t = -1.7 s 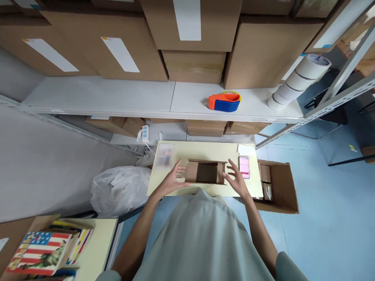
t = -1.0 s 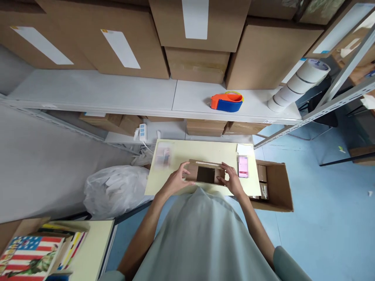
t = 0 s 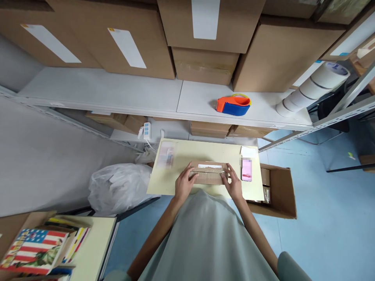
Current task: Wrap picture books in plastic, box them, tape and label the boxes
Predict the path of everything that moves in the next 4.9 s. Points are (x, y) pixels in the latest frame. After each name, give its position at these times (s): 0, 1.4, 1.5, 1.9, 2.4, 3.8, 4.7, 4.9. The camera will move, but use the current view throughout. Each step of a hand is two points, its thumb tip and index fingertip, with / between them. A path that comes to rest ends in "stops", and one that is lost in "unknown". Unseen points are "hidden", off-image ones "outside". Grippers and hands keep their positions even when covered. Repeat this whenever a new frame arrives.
orange and blue tape dispenser: (234, 105) (234, 105) (234, 105) (234, 105) (232, 106) (206, 173) (227, 171) (225, 175)
left hand: (196, 174)/(195, 169) (193, 170)/(193, 169) (193, 171)/(193, 169) (193, 172)/(192, 170) (195, 136)/(199, 134) (164, 184)/(156, 174) (190, 187)/(190, 175) (187, 181)/(191, 178)
right hand: (223, 175)/(222, 169) (220, 173)/(224, 164) (219, 174)/(222, 166) (218, 175)/(219, 171) (226, 114)/(235, 102) (190, 184)/(196, 177) (217, 180)/(221, 173) (218, 187)/(223, 178)

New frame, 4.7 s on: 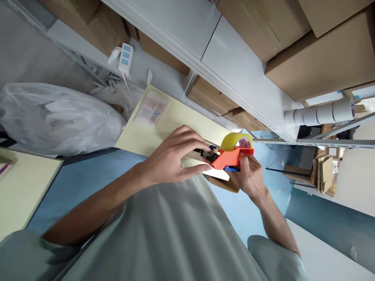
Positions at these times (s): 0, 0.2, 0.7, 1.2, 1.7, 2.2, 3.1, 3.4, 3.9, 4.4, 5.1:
small cardboard box: (195, 155) (195, 155) (195, 155) (195, 155) (195, 155) (190, 147) (194, 149) (197, 151) (197, 151) (201, 150) (205, 154)
orange and blue tape dispenser: (231, 157) (227, 159) (215, 165) (226, 165) (212, 152) (211, 153) (205, 159) (215, 162) (212, 159) (207, 157) (237, 167)
left hand: (213, 167)/(211, 153) (214, 161)/(213, 157) (207, 157)/(200, 156) (178, 144)/(175, 147) (177, 138)/(176, 141) (178, 145)/(176, 135) (187, 151)/(192, 146) (187, 153)/(191, 148) (186, 152)/(190, 145) (192, 158)/(202, 140) (186, 159)/(200, 142)
right hand: (225, 164)/(230, 158) (225, 170)/(231, 163) (214, 175)/(224, 170) (217, 170)/(229, 171) (197, 151)/(216, 158) (195, 152)/(213, 159) (192, 157)/(209, 162) (204, 161)/(217, 167) (206, 160)/(216, 164) (208, 159)/(214, 160) (241, 170)/(248, 176)

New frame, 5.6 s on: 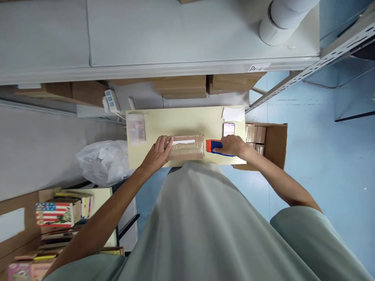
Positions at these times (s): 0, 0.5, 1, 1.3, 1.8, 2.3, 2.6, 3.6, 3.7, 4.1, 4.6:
small cardboard box: (186, 148) (183, 147) (173, 156) (173, 151) (180, 151) (179, 150) (166, 156) (176, 148) (177, 149) (180, 149) (175, 145)
orange and blue tape dispenser: (217, 147) (208, 150) (202, 161) (202, 156) (205, 151) (205, 150) (197, 119) (168, 36) stops
left hand: (168, 157)/(173, 138) (162, 149)/(171, 136) (151, 159)/(165, 145) (154, 156)/(165, 140) (161, 157)/(172, 139) (168, 160)/(171, 139) (173, 142)/(157, 114) (158, 149)/(157, 147) (164, 149)/(160, 149) (168, 146)/(162, 149) (152, 147)/(158, 148)
right hand: (214, 150)/(224, 148) (206, 153)/(214, 152) (198, 165)/(208, 164) (199, 159)/(209, 159) (202, 154)/(211, 153) (201, 152)/(209, 153) (191, 125)/(206, 124) (187, 142)/(196, 139) (185, 145)/(195, 143) (190, 146)/(198, 145) (195, 144)/(197, 147)

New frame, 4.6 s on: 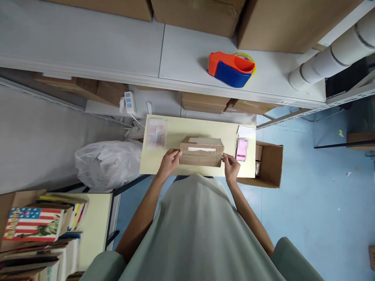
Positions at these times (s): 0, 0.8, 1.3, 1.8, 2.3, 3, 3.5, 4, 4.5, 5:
small cardboard box: (202, 153) (200, 149) (203, 139) (201, 154) (200, 145) stops
plastic-wrapped picture book: (156, 133) (156, 133) (156, 133) (156, 133) (156, 133) (156, 133) (156, 133) (156, 133) (154, 132) (146, 128)
left hand: (181, 152)/(183, 154) (180, 153)/(180, 144) (184, 145)/(180, 139) (187, 162)/(183, 158) (188, 155)/(182, 146) (190, 154)/(182, 142) (179, 147)/(175, 141) (168, 139)/(159, 133) (162, 138)/(159, 129) (142, 140)/(148, 133)
right hand: (225, 154)/(222, 156) (218, 150)/(219, 147) (222, 148)/(222, 145) (216, 153)/(217, 148) (204, 146)/(212, 134) (221, 152)/(218, 148) (223, 154)/(219, 151) (216, 162)/(218, 160) (216, 163)/(216, 161) (223, 155)/(222, 151)

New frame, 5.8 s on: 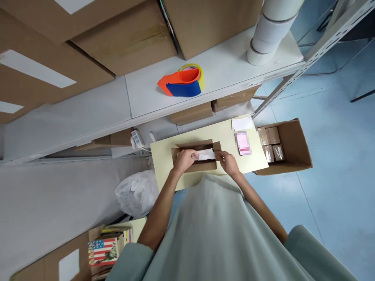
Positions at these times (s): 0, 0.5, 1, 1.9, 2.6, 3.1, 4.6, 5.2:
orange and blue tape dispenser: (182, 82) (182, 82) (182, 82) (182, 82) (182, 82) (182, 82) (189, 167) (185, 182)
plastic-wrapped picture book: (205, 155) (205, 156) (196, 156) (197, 150) hidden hidden hidden hidden
left hand: (191, 157)/(198, 159) (195, 161)/(201, 162) (187, 169)/(170, 159) (189, 158)/(181, 146) (187, 165)/(187, 159) (185, 164)/(185, 159) (157, 179)/(161, 168) (155, 186)/(165, 184)
right hand: (221, 157)/(214, 154) (223, 157)/(216, 154) (214, 159)/(217, 147) (213, 151)/(211, 138) (212, 157)/(213, 156) (211, 155)/(215, 155) (187, 177)/(193, 164) (185, 193)/(185, 176)

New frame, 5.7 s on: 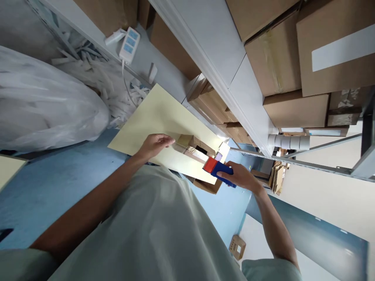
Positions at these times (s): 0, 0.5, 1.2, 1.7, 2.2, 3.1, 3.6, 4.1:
orange and blue tape dispenser: (219, 170) (217, 157) (214, 157) (214, 160) (218, 164) (208, 158) (215, 163) (216, 166)
left hand: (178, 141)/(175, 144) (186, 141)/(183, 140) (187, 151)/(185, 135) (190, 152)/(196, 144) (188, 154)/(192, 147) (194, 146)/(188, 142) (195, 147)/(190, 147) (194, 146)/(188, 144)
right hand: (215, 173)/(222, 173) (213, 157)/(224, 161) (211, 157)/(221, 160) (212, 160)/(222, 163) (216, 165)/(223, 168) (212, 160)/(211, 159) (219, 166)/(219, 166) (218, 168)/(219, 168)

